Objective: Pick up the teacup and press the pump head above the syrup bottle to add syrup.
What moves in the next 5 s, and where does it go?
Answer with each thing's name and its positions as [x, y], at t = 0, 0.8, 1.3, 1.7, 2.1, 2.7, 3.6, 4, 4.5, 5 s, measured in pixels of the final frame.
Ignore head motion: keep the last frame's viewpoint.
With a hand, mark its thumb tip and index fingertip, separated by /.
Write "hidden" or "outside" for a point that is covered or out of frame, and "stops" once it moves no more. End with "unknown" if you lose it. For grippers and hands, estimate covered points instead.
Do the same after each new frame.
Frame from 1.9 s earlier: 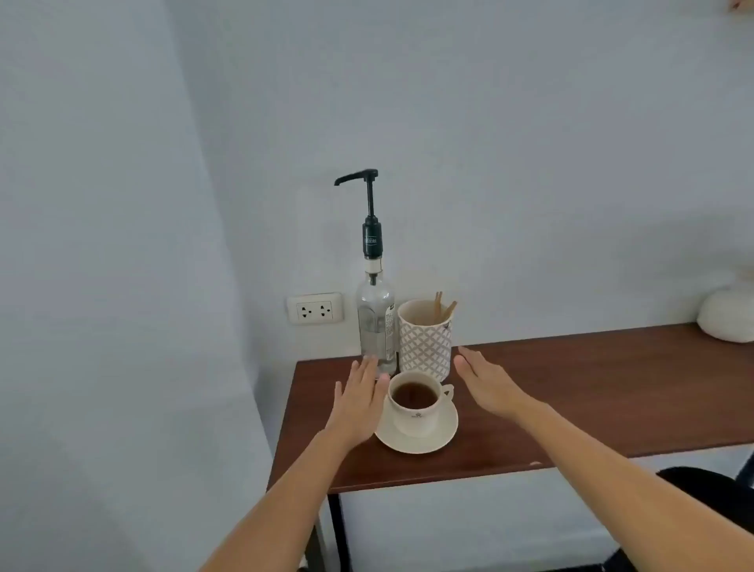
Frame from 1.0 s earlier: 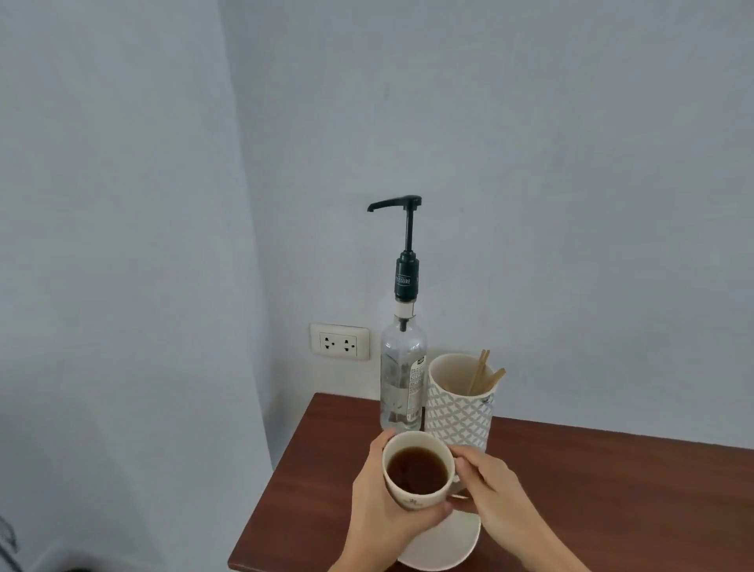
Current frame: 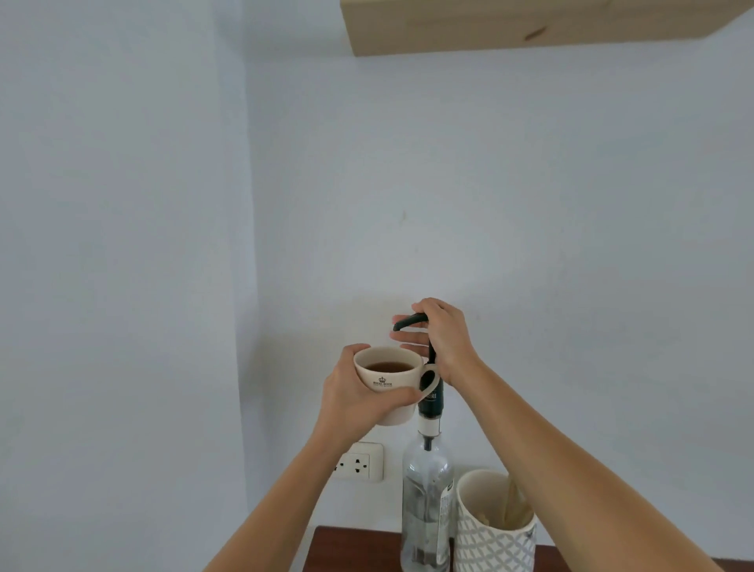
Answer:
right hand: [414, 310]/[413, 316] [417, 315]/[419, 329] [420, 317]/[419, 331] [421, 320]/[420, 334] [420, 318]/[420, 334] stops

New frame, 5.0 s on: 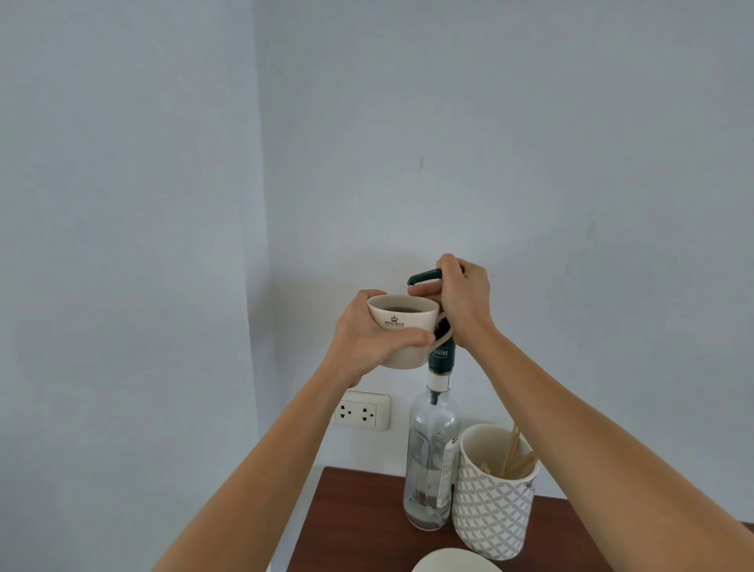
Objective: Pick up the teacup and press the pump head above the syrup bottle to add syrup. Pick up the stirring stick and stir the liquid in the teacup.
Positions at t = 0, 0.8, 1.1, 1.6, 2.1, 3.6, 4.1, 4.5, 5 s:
white teacup: [403, 328] [402, 330] [403, 329] [403, 328] [402, 341] outside stops
wooden stirring stick: hidden hidden hidden hidden hidden [550, 507] [502, 543] [502, 538] [493, 566]
left hand: [434, 338]/[398, 300] [434, 340]/[398, 303] [434, 339]/[398, 302] [433, 339]/[396, 302] [434, 351]/[395, 309] outside/[456, 548] outside/[466, 548] outside/[463, 542] outside/[461, 541]
right hand: [440, 270]/[435, 287] [438, 275]/[436, 290] [438, 271]/[433, 289] [439, 275]/[439, 291] [449, 237]/[438, 272] [603, 457]/[601, 475] [498, 522]/[504, 523] [495, 512]/[497, 518] [487, 524]/[487, 529]

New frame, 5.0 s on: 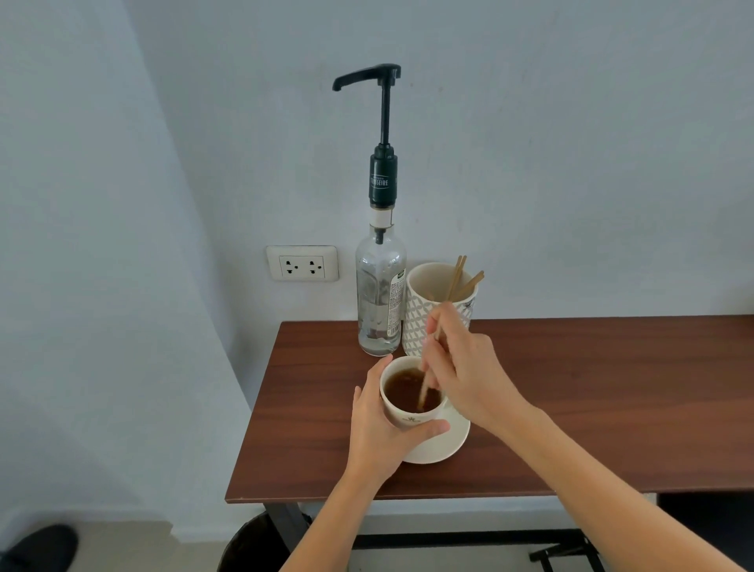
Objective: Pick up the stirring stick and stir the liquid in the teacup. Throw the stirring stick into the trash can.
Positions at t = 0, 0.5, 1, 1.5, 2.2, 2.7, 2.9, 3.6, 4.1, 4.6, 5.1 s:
wooden stirring stick: [431, 363] [418, 345] [437, 345] [434, 361] [435, 349] [432, 349] [459, 344] [470, 331] [410, 364] [276, 509] [267, 566]
left hand: [454, 421]/[406, 353] [455, 422]/[409, 354] [455, 423]/[407, 353] [454, 422]/[407, 353] [455, 422]/[407, 353] [454, 424]/[408, 354] [454, 426]/[407, 355] [456, 426]/[402, 353] [143, 382]/[141, 371] [170, 347]/[119, 341] [170, 349]/[130, 347]
right hand: [427, 335]/[427, 336] [425, 322]/[425, 325] [437, 318]/[436, 322] [431, 327]/[429, 329] [434, 323]/[433, 324] [439, 318]/[439, 319] [481, 311]/[488, 311] [505, 305]/[513, 310] [371, 352]/[367, 356] [187, 478]/[171, 479] [212, 487]/[228, 470]

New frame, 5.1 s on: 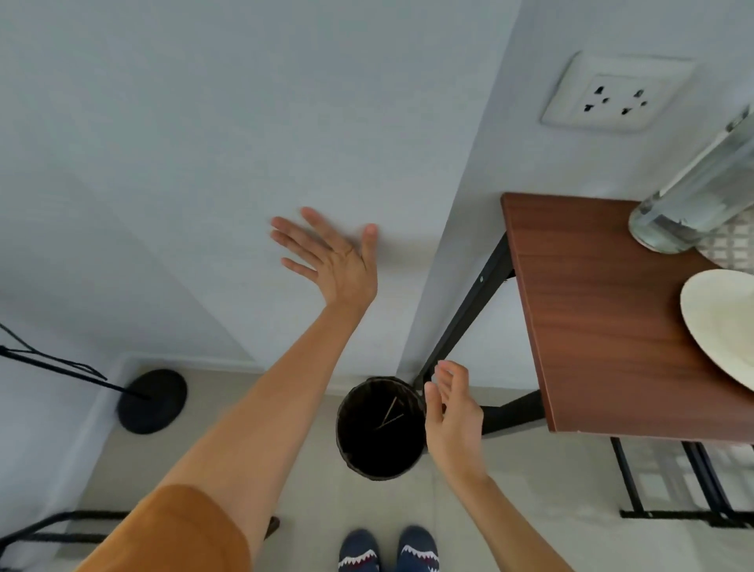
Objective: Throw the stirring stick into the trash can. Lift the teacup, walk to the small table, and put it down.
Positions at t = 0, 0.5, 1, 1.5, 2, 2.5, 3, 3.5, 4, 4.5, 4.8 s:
white saucer: [725, 324] [725, 324] [725, 324] [720, 337] [729, 372] [745, 424] outside outside hidden hidden hidden
left hand: [368, 220]/[300, 212] [570, 281]/[513, 226] outside outside/[726, 281] outside/[711, 317] outside/[725, 369] outside unknown
right hand: [430, 386]/[438, 368] outside outside outside outside outside outside unknown

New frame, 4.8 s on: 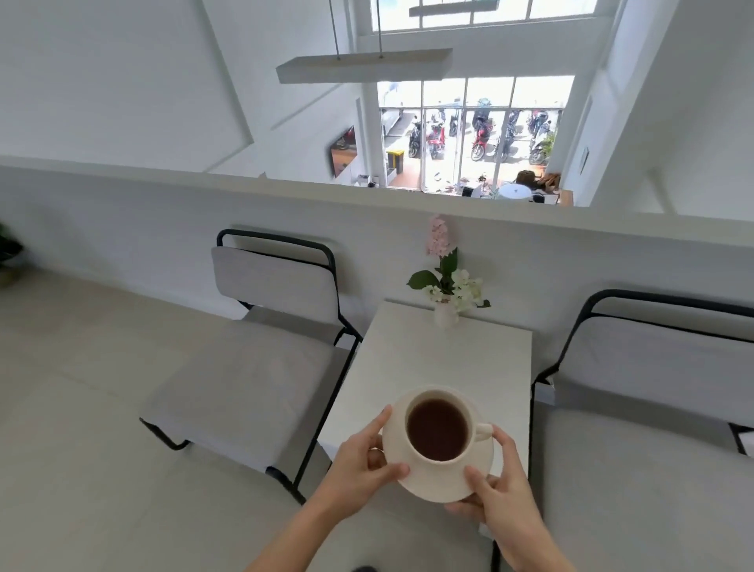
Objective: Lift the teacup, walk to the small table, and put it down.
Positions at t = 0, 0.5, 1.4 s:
white teacup: [438, 432] [427, 393] [429, 407]
white saucer: [438, 448] [424, 402] [427, 411]
left hand: [406, 471]/[384, 406] [403, 404]/[399, 364] [410, 416]/[409, 388]
right hand: [466, 472]/[477, 427] [436, 415]/[456, 392] [438, 422]/[454, 408]

